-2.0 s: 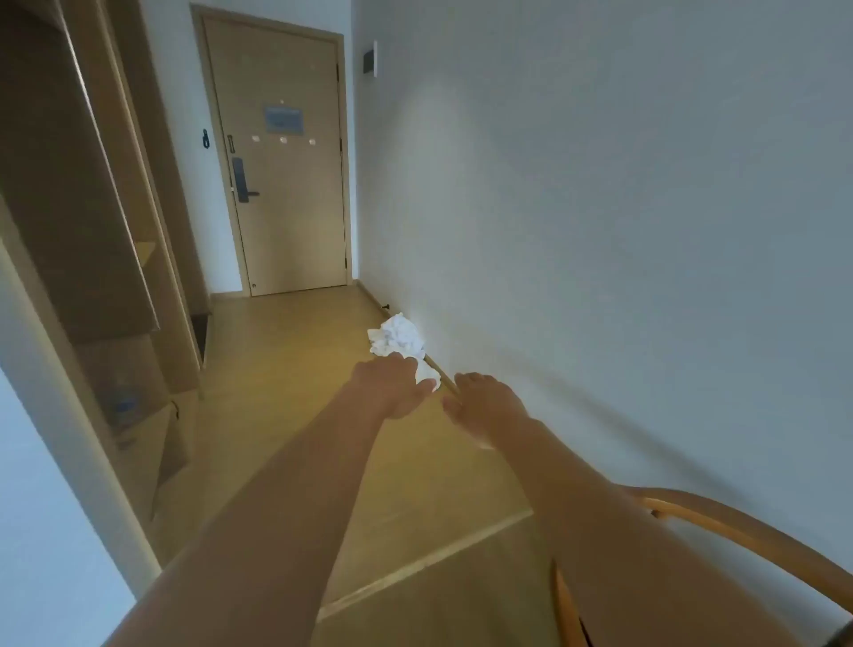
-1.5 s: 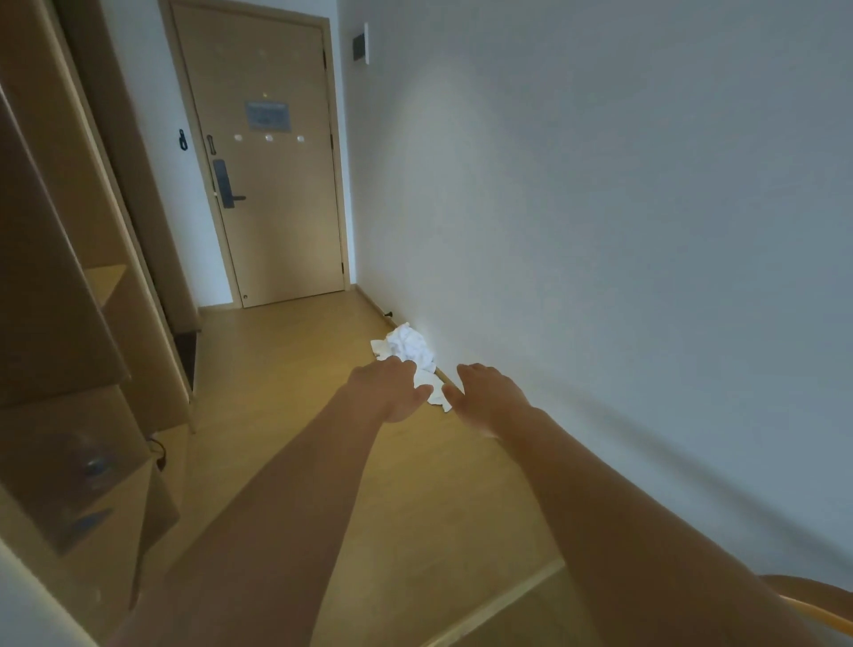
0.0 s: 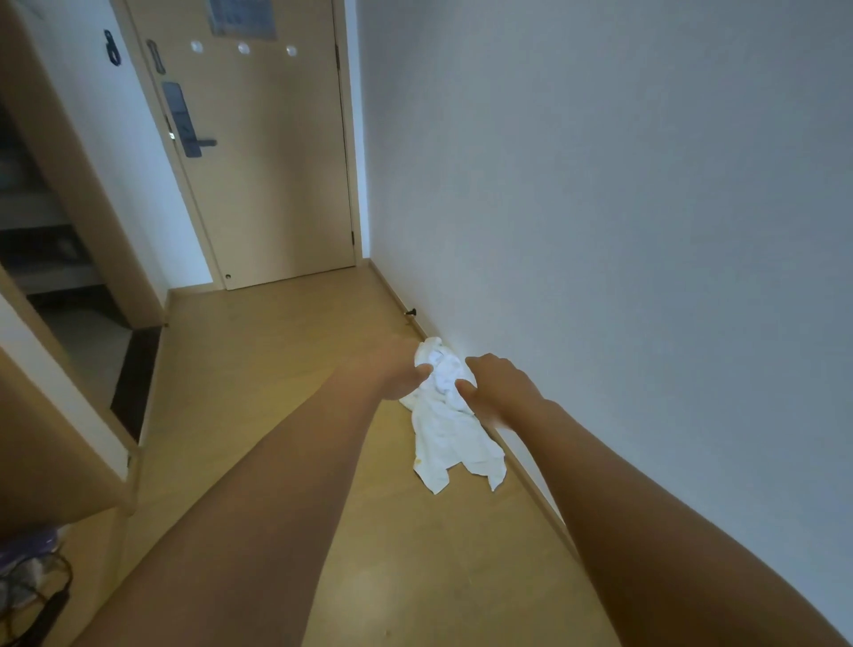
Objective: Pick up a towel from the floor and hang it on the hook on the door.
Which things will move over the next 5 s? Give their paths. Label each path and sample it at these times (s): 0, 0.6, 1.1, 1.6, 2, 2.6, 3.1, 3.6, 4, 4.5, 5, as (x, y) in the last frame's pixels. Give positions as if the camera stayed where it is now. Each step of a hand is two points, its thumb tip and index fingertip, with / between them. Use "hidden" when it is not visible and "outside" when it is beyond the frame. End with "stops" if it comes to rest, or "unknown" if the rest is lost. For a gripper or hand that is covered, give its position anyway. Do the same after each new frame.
white towel with gold lettering: (445, 370) (445, 370) (445, 370) (445, 370) (445, 370) (445, 370) (440, 367) (439, 370) (436, 361) (435, 317) (425, 238)
left hand: (429, 360)/(417, 347) (417, 252)/(407, 249) (420, 225)/(414, 222) (420, 253)/(422, 252) (422, 309)/(423, 309) (429, 365)/(435, 353) (428, 362)/(433, 352) (439, 357)/(440, 354) (443, 337)/(441, 340) (447, 287)/(444, 291) (439, 205)/(436, 211)
right hand: (459, 375)/(471, 383) (437, 258)/(443, 251) (435, 233)/(442, 231) (429, 261)/(440, 264) (435, 309)/(443, 313) (438, 366)/(443, 370) (447, 365)/(450, 363) (446, 355)/(443, 358) (447, 345)/(445, 348) (451, 293)/(451, 299) (441, 206)/(442, 211)

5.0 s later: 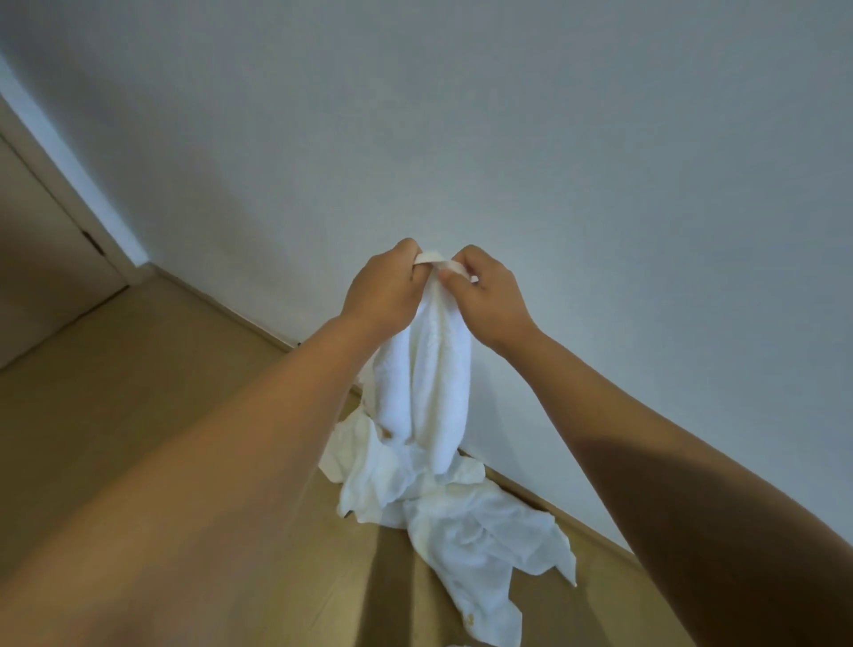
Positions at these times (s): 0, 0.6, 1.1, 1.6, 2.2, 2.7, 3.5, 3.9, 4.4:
white towel with gold lettering: (421, 367) (307, 336) (287, 296) (331, 254) (303, 333) (40, 307) outside outside outside
left hand: (421, 252)/(415, 272) outside/(290, 35) (260, 155)/(237, 185) (273, 175)/(225, 166) outside outside unknown
right hand: (443, 264)/(453, 281) (358, 1)/(373, 63) outside outside (219, 29)/(267, 71) outside unknown

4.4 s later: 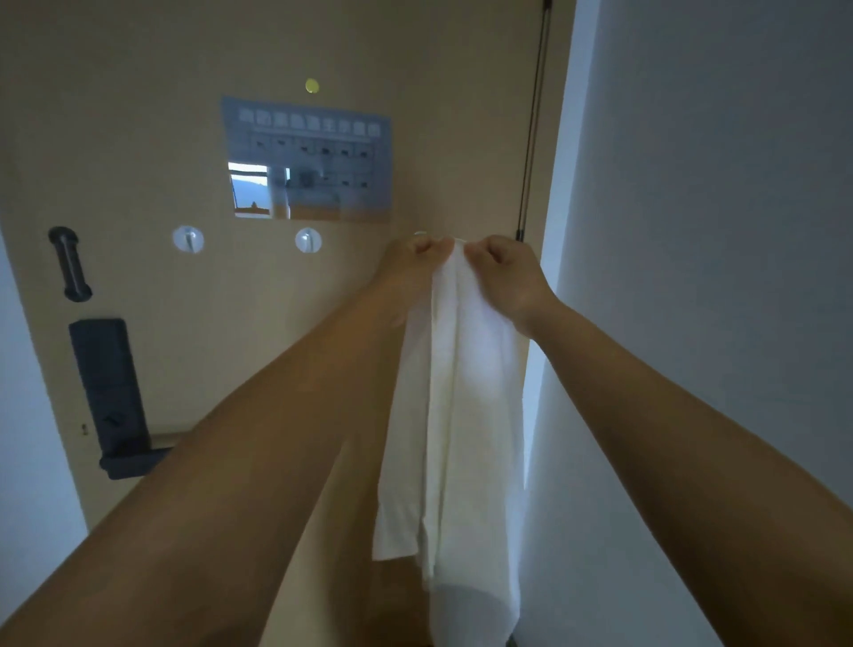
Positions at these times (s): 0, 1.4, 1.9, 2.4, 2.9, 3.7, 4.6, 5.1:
white towel with gold lettering: (460, 440) (454, 143) (447, 114) (447, 85) (449, 108) (450, 146) stops
left hand: (451, 239)/(454, 249) (454, 11)/(446, 24) outside outside outside (438, 75)/(435, 80) (431, 165)/(422, 141) (408, 165)/(399, 133)
right hand: (473, 243)/(485, 269) (463, 20)/(468, 41) outside outside outside (436, 57)/(454, 24) (439, 180)/(475, 149) (446, 185)/(469, 170)

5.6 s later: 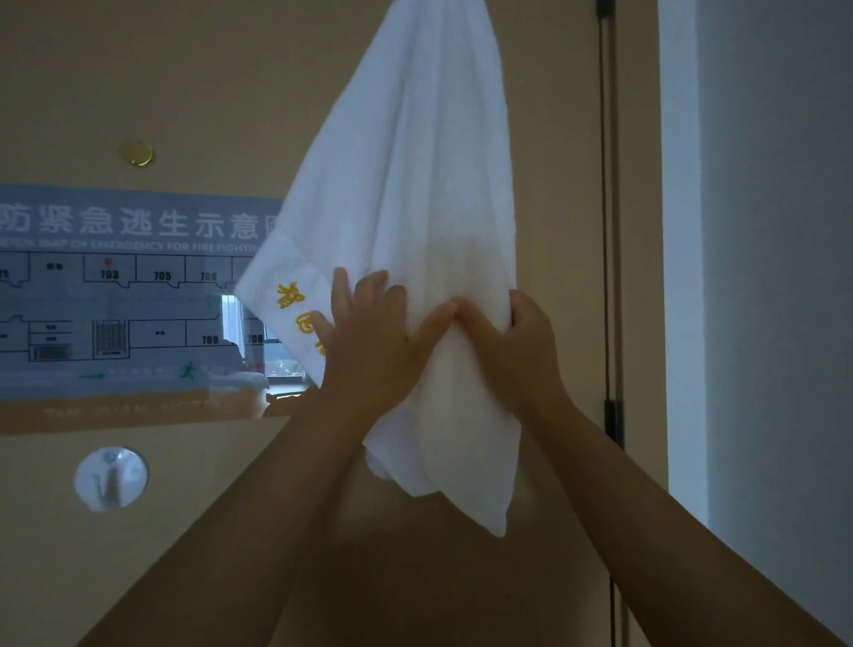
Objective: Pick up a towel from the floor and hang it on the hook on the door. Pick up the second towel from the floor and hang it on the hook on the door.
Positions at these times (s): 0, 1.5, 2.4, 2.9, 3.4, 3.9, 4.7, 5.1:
left hand: (441, 302)/(400, 295) outside unknown
right hand: (453, 297)/(476, 306) outside unknown

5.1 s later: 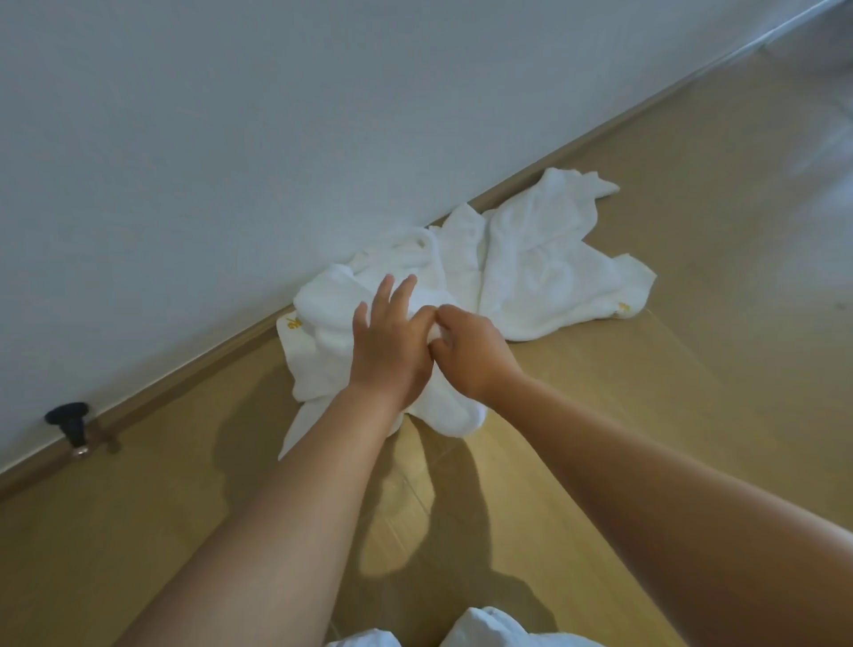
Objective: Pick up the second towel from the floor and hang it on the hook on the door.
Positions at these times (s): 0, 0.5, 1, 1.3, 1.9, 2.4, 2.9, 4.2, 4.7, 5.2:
white towel with gold lettering: (407, 334) (404, 301) hidden hidden hidden hidden hidden hidden hidden hidden

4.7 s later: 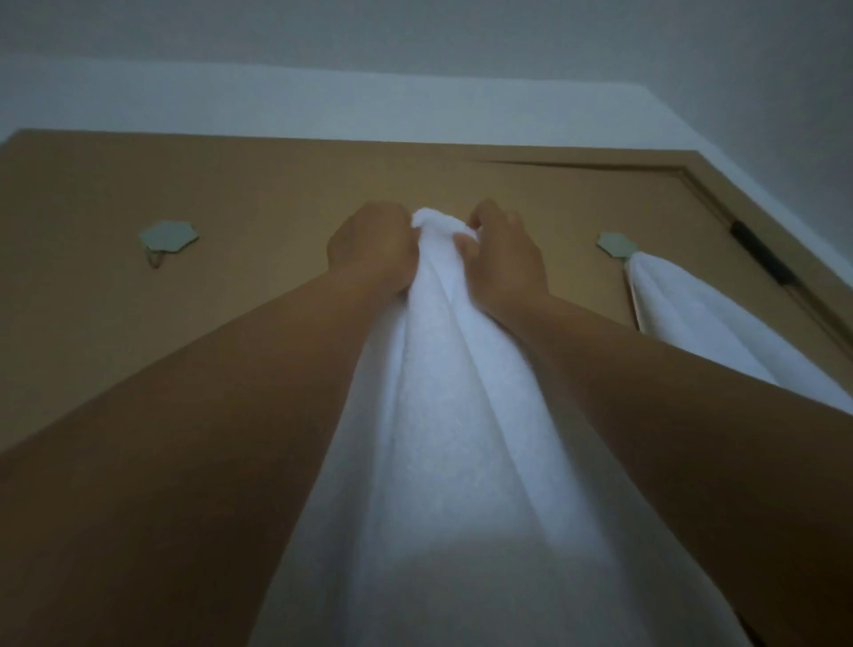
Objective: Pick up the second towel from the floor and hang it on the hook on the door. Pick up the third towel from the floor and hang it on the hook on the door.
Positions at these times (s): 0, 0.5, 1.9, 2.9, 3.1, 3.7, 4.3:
white towel with gold lettering: (460, 454) (462, 486) outside stops
left hand: (408, 221)/(407, 234) (442, 294)/(426, 300) outside outside outside unknown
right hand: (462, 229)/(469, 227) (461, 284)/(477, 305) outside outside outside unknown

